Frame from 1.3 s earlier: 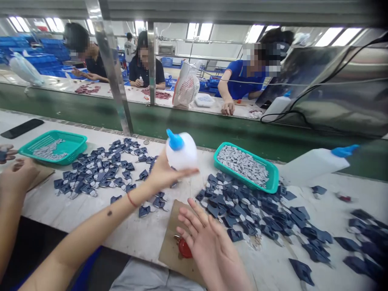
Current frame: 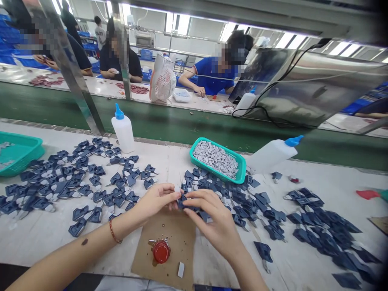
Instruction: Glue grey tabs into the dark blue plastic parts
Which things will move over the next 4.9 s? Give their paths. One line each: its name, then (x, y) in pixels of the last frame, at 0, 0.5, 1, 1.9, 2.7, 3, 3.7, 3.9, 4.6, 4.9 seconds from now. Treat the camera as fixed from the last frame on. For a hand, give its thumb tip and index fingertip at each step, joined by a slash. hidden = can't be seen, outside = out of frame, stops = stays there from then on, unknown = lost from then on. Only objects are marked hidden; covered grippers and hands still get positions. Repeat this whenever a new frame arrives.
brown cardboard mat: (167, 245) (167, 245) (167, 245) (155, 245) (148, 218) stops
dark blue plastic part: (182, 200) (182, 203) (180, 203) (167, 198) (157, 175) (155, 177) (158, 180) (160, 183) stops
small grey tab: hidden hidden (212, 160) (179, 187) (164, 204) (151, 218) (161, 193) (167, 184) (164, 187) (162, 188)
left hand: (186, 192)/(183, 199) (179, 200)/(176, 197) (177, 203)/(177, 200) (163, 199)/(167, 197) (157, 179)/(157, 175) (155, 177)/(154, 174) (161, 182)/(158, 179) (162, 183)/(159, 181) (164, 188)/(164, 183) (166, 191)/(167, 180)
right hand: (190, 207)/(186, 205) (209, 159)/(211, 158) (209, 162)/(210, 162) (179, 190)/(180, 190) (167, 206)/(165, 205) (157, 219)/(153, 222) (163, 193)/(162, 194) (168, 184)/(168, 184) (163, 187)/(168, 189) (161, 189)/(166, 191)

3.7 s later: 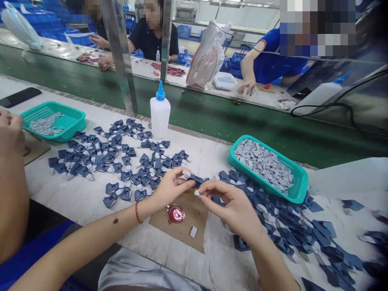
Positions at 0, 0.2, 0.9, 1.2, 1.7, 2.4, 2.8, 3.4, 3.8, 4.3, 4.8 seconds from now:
dark blue plastic part: (195, 178) (196, 181) (196, 183) (195, 181) (179, 165) hidden hidden hidden hidden hidden hidden
small grey tab: (198, 193) (206, 185) (199, 187) (197, 187) hidden hidden hidden hidden hidden hidden hidden
dark blue plastic part: hidden hidden hidden hidden (205, 184) (208, 185) (205, 178) (193, 183) (194, 186) stops
left hand: (200, 181)/(193, 176) (201, 183)/(195, 178) (200, 187)/(199, 181) (203, 191)/(202, 179) (177, 173)/(184, 164) (213, 179)/(204, 174) (208, 181)/(208, 180) (201, 178)/(192, 173) (200, 181)/(194, 176) stops
right hand: (201, 194)/(198, 194) (207, 185)/(206, 184) (200, 187)/(204, 190) (197, 188)/(200, 191) (229, 176)/(223, 173) (259, 170)/(256, 173) (252, 167)/(253, 166) stops

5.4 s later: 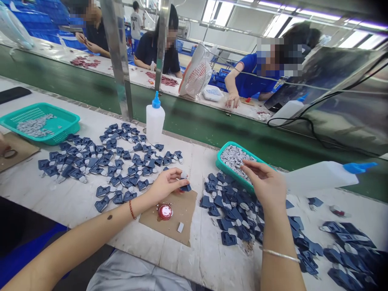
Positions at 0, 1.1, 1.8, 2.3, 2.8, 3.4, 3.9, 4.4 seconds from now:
dark blue plastic part: (185, 186) (182, 176) (184, 178) (183, 178) (182, 176) (174, 170) (177, 170) (181, 169)
small grey tab: (242, 164) (164, 211) (188, 179) (187, 181) (185, 177) hidden hidden hidden
left hand: (192, 180)/(184, 177) (187, 177)/(181, 173) (189, 184)/(186, 177) (189, 182)/(185, 177) (190, 182)/(188, 174) (171, 174)/(180, 169) (178, 174)/(185, 164) (208, 188)/(215, 192)
right hand: (241, 165)/(240, 162) (162, 212)/(159, 215) (188, 181)/(188, 177) (187, 181)/(188, 178) (188, 177)/(188, 175) (247, 170)/(246, 172) (243, 175)/(241, 176) (252, 171)/(250, 172)

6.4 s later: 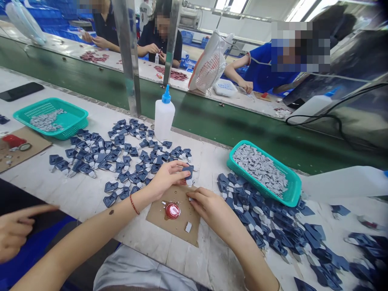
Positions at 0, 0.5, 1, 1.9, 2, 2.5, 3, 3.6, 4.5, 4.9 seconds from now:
dark blue plastic part: (188, 172) (189, 174) (192, 177) (186, 189) (186, 189) (194, 185) (190, 185) (193, 185) (185, 175) (190, 168)
small grey tab: (190, 198) (174, 209) (172, 209) (192, 189) (192, 189) hidden hidden hidden hidden hidden
left hand: (192, 172)/(189, 166) (190, 174)/(194, 167) (193, 179)/(197, 170) (195, 182)/(194, 184) (196, 182)/(194, 184) (199, 191)/(203, 188) (202, 192)/(207, 181) (199, 190)/(211, 175) (186, 177)/(190, 179) (180, 174)/(185, 176)
right hand: (193, 199)/(186, 198) (178, 210)/(169, 208) (176, 209)/(168, 210) (198, 191)/(190, 187) (198, 191)/(190, 187) (196, 189)/(192, 183) (199, 189)/(197, 183) (200, 187)/(199, 185) (260, 168)/(254, 165) (246, 165)/(244, 166)

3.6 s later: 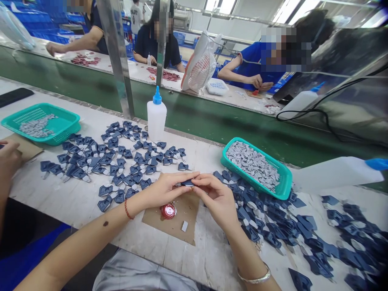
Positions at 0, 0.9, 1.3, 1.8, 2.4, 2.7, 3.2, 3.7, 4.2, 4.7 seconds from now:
dark blue plastic part: (187, 184) (179, 174) (184, 167) (184, 167) hidden hidden hidden hidden hidden hidden
dark blue plastic part: hidden hidden hidden (230, 178) (191, 162) (181, 166) (179, 167) (178, 170) stops
small grey tab: hidden hidden hidden (252, 161) (181, 203) (171, 204) (168, 202) (166, 201) (166, 200) (168, 204)
left hand: (192, 188)/(203, 173) (180, 176)/(184, 178) (174, 174)/(180, 175) (217, 186)/(228, 189) (197, 169)/(190, 162) (189, 174)/(186, 166) (181, 167)/(182, 165) (181, 168)/(181, 167) stops
right hand: (193, 186)/(192, 184) (251, 164)/(245, 161) (238, 161)/(237, 162) (253, 157)/(253, 159) (179, 206)/(176, 202) (167, 207)/(165, 202) (171, 201)/(166, 198) (172, 202)/(165, 199) stops

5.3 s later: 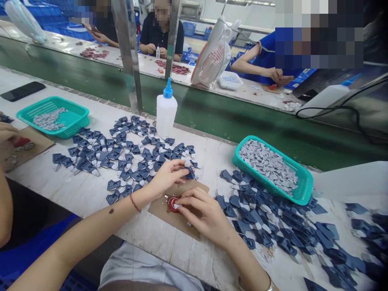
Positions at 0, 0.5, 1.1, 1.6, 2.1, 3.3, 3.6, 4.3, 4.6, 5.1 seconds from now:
dark blue plastic part: (189, 171) (192, 172) (192, 175) (196, 180) (196, 181) (199, 187) (195, 186) (195, 182) (195, 180) (194, 189)
small grey tab: (177, 206) (182, 198) (201, 186) (202, 182) (200, 183) (204, 191) (199, 190) (199, 184) (200, 183) (198, 193)
left hand: (192, 170)/(192, 167) (196, 174)/(192, 171) (197, 177)/(194, 173) (200, 185)/(196, 178) (200, 184)/(198, 178) (204, 193)/(200, 189) (202, 192)/(194, 187) (201, 183)/(192, 178) (200, 182)/(197, 177) (200, 198)/(199, 185)
right hand: (181, 206)/(174, 204) (187, 199)/(183, 201) (203, 183)/(199, 184) (205, 182)/(202, 181) (203, 182)/(201, 182) (211, 189)/(211, 184) (221, 186)/(218, 181) (232, 180)/(221, 177) (265, 176)/(252, 171) (262, 175)/(248, 171)

